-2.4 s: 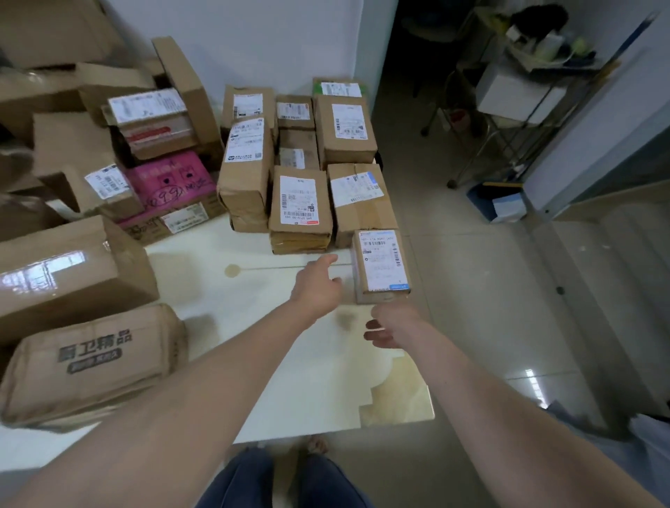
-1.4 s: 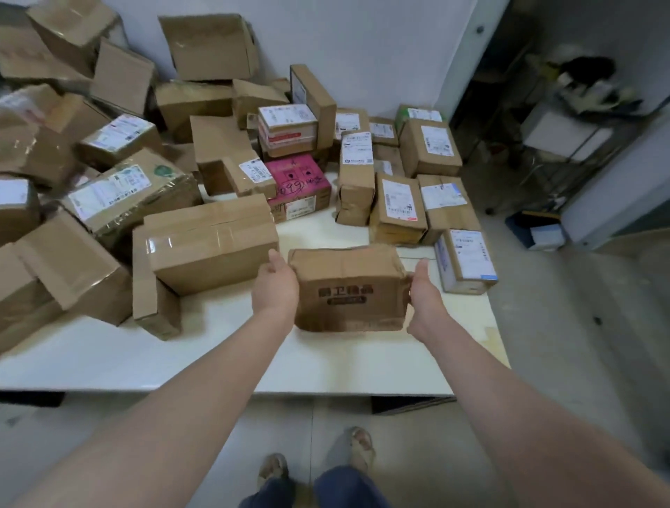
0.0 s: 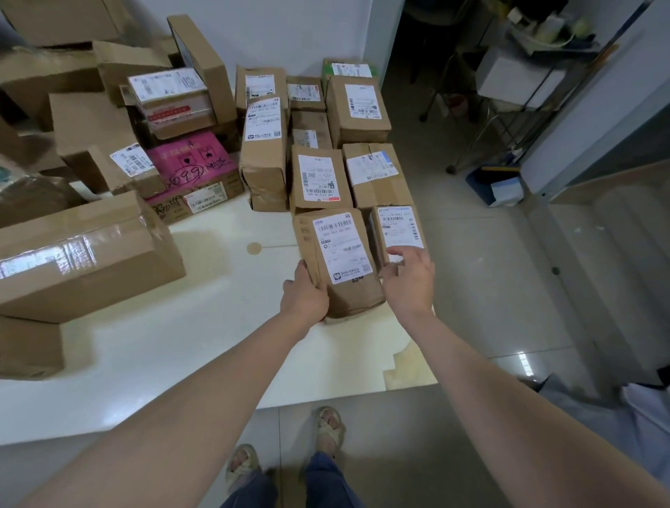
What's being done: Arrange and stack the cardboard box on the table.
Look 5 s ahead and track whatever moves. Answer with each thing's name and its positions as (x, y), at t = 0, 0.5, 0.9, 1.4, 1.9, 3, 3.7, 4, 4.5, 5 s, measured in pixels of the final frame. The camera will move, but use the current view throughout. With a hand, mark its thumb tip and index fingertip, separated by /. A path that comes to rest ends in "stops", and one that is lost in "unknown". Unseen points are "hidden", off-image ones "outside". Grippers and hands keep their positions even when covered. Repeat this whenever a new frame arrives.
worn box with printed Chinese logo: (337, 262) (353, 268) stops
large taped box with 023 label: (84, 257) (84, 257) (131, 248) (213, 267) (244, 273) (265, 266) stops
pink and brown box: (191, 175) (191, 175) (191, 175) (191, 175) (191, 175) (182, 166) (163, 182) (159, 171) (191, 169) (205, 191)
small flat labelled box: (128, 170) (128, 170) (128, 170) (128, 170) (128, 170) (125, 147) (105, 270) stops
small box with red and white tape: (173, 100) (173, 100) (173, 100) (173, 100) (173, 100) (173, 100) (173, 100) (173, 100) (173, 100) (175, 85)
left hand: (321, 279)/(309, 256) (191, 221)/(150, 191) outside (99, 237)/(111, 251) (201, 257)/(185, 220) (156, 155)/(105, 137) (156, 216)/(122, 170) (139, 182)/(125, 185) (167, 171)/(167, 168) (167, 92)/(143, 53)
right hand: (396, 264)/(389, 249) (300, 216)/(296, 209) (159, 203)/(180, 221) (273, 227)/(269, 260) (267, 302)/(278, 318) (193, 181)/(195, 174) (195, 198)/(201, 166) (177, 117)/(204, 104) (231, 148)/(242, 141) (214, 87)/(234, 67)

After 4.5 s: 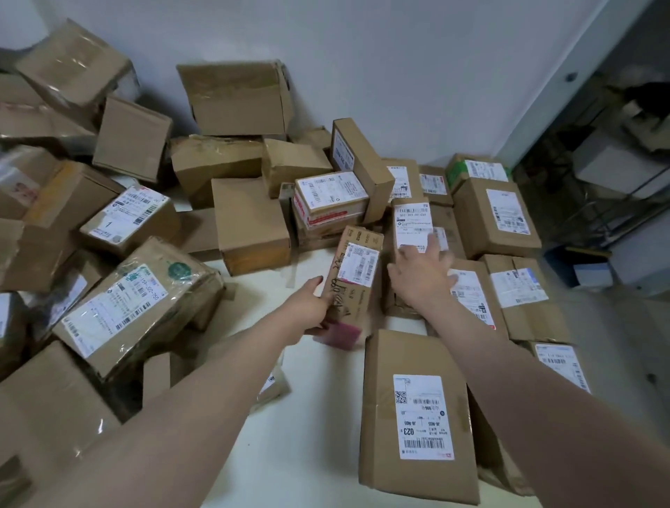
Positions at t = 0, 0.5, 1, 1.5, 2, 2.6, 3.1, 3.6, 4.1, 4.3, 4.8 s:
pink and brown box: (351, 285) (361, 295) stops
small box with red and white tape: (330, 199) (336, 191) (318, 202) (282, 249) (268, 300) (328, 437) outside outside outside outside outside
flat mailer box with barcode label: (362, 166) (362, 166) (365, 173) (360, 216) (351, 297) outside outside outside outside outside hidden
left hand: (332, 288)/(322, 276) (341, 206)/(326, 168) (325, 236)/(284, 176) (301, 284)/(244, 237) (293, 357)/(218, 300) outside/(277, 454) outside outside outside outside (253, 332)/(245, 281)
right hand: (392, 266)/(398, 256) (388, 207)/(407, 186) (383, 194)/(402, 185) (381, 237)/(395, 215) (385, 338)/(400, 308) outside outside outside outside outside (347, 306)/(338, 300)

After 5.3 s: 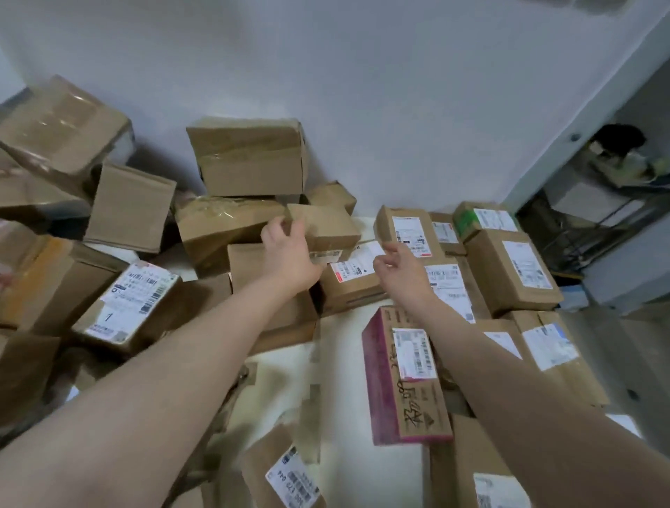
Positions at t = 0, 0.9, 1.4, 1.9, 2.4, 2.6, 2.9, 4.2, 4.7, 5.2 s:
small box with red-edged label: (354, 274) (360, 272) (338, 272) (350, 251) (362, 223) (352, 216) stops
box with narrow side sticker: (325, 233) (246, 281) stops
small box with taped-over label: (331, 197) (331, 197) (332, 204) (322, 218) (317, 219) (320, 214) (368, 227) (351, 285) stops
taped box with yellow-cornered label: (249, 157) (249, 157) (249, 157) (249, 157) (249, 157) (249, 157) (249, 157) (277, 157) (327, 174) (330, 184)
left hand: (326, 259)/(300, 211) (330, 236)/(313, 211) (336, 225)/(326, 177) (313, 245)/(308, 202) (317, 250)/(300, 204) (312, 243)/(302, 195) (341, 257)/(333, 202) (197, 135)/(225, 141) (278, 168)/(274, 176) (280, 158)/(286, 178)
right hand: (378, 259)/(384, 244) (347, 261)/(338, 250) (360, 291)/(343, 234) (336, 274)/(362, 236) (374, 256)/(365, 232) (377, 238)/(372, 222) (397, 209)/(395, 216) (365, 163)/(330, 179) (370, 188)/(369, 197) (372, 194)/(379, 194)

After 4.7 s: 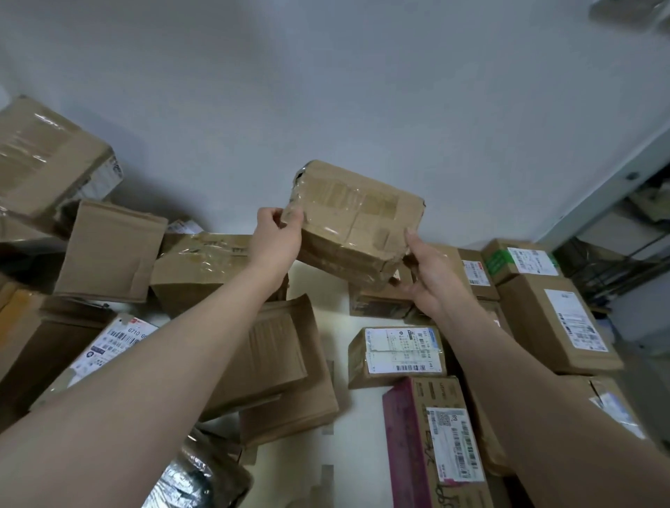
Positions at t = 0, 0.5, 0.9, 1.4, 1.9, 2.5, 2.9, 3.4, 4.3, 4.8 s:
box with narrow side sticker: (256, 358) (256, 358) (256, 358) (256, 358) (256, 358) (256, 358) (256, 358) (256, 358) (256, 358) (254, 372)
taped box with yellow-cornered label: (354, 222) (357, 235) (324, 227) (330, 258) (332, 247) stops
medium taped box with white label: (209, 268) (209, 268) (209, 268) (209, 268) (242, 256) (248, 225) (246, 223) (250, 213) (270, 244) (255, 257)
left hand: (294, 207)/(288, 214) (297, 196)/(301, 215) (316, 223)/(299, 214) (297, 256)/(296, 208) (231, 285)/(225, 217) (231, 211)/(204, 191) (227, 230)/(209, 195) (223, 221)/(212, 209) (255, 274)/(247, 241) (301, 392)/(300, 300)
right hand: (400, 232)/(397, 240) (403, 240)/(408, 236) (345, 252)/(354, 261) (357, 283)/(363, 276) (295, 210)/(292, 231) (256, 230)/(319, 227) (271, 240)/(297, 247) (268, 223)/(294, 229) (292, 282)/(295, 263) (320, 338)/(333, 319)

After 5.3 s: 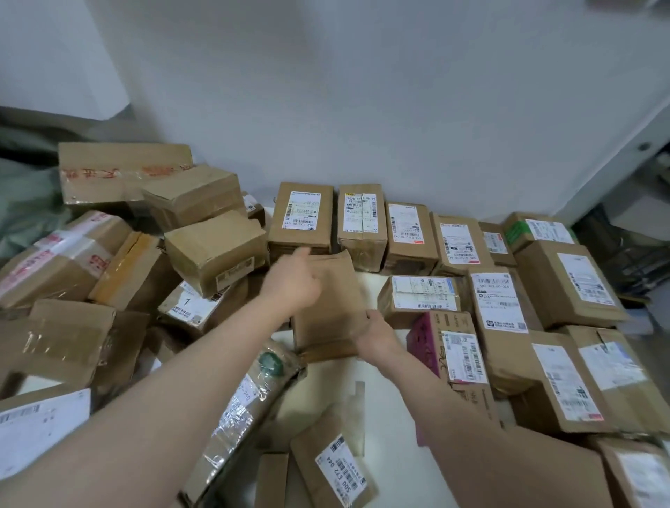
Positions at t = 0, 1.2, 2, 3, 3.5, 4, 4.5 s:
pink and brown box: (452, 361) (452, 361) (451, 338) (449, 345) stops
small flat labelled box: (333, 461) (333, 461) (333, 461) (333, 461) (411, 496) outside (419, 489)
box with handwritten 14-70 label: (328, 306) (356, 308) (366, 305) (368, 315) stops
taped box with green round logo: (241, 414) (241, 414) (241, 414) (331, 345) (344, 408) (375, 464) (362, 465)
left hand: (315, 277)/(303, 245) (353, 330)/(339, 294) (351, 328)/(348, 297) (376, 404)/(336, 283) (357, 434)/(324, 411) (404, 483)/(374, 453) outside/(310, 455)
right hand: (356, 331)/(360, 316) (403, 315)/(400, 300) (415, 329)/(422, 318) (386, 419)/(394, 405) outside/(435, 478) outside/(436, 488) outside/(437, 489)

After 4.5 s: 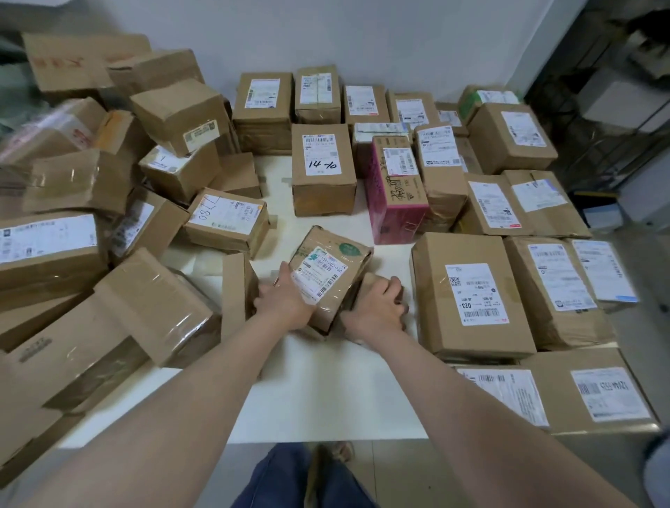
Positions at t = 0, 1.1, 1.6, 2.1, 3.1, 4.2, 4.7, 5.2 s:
small flat labelled box: (375, 299) (327, 228) (347, 232) stops
box with narrow side sticker: (181, 116) (181, 116) (181, 116) (181, 116) (181, 116) (188, 94) (261, 122) (267, 140)
taped box with green round logo: (325, 278) (372, 304) (372, 304) (372, 304) (372, 304) (372, 304) (372, 304) hidden
small box with handwritten 7780 label: (227, 222) (227, 222) (232, 225) (278, 236) stops
slim brown box: (238, 296) (238, 296) (238, 296) (238, 296) (315, 327) (293, 307) stops
left hand: (317, 304)/(278, 262) (306, 215)/(306, 213) (237, 211)/(204, 197) (280, 223)/(267, 202) (253, 267)/(246, 249) (167, 86)/(150, 75) (212, 89)/(229, 111) (222, 128)/(231, 113)
right hand: (341, 310)/(381, 280) (341, 238)/(323, 205) (253, 226)/(258, 204) (308, 240)/(311, 237) (324, 303)/(334, 270) (233, 124)/(255, 131) (254, 117)/(262, 113) (237, 150)/(265, 121)

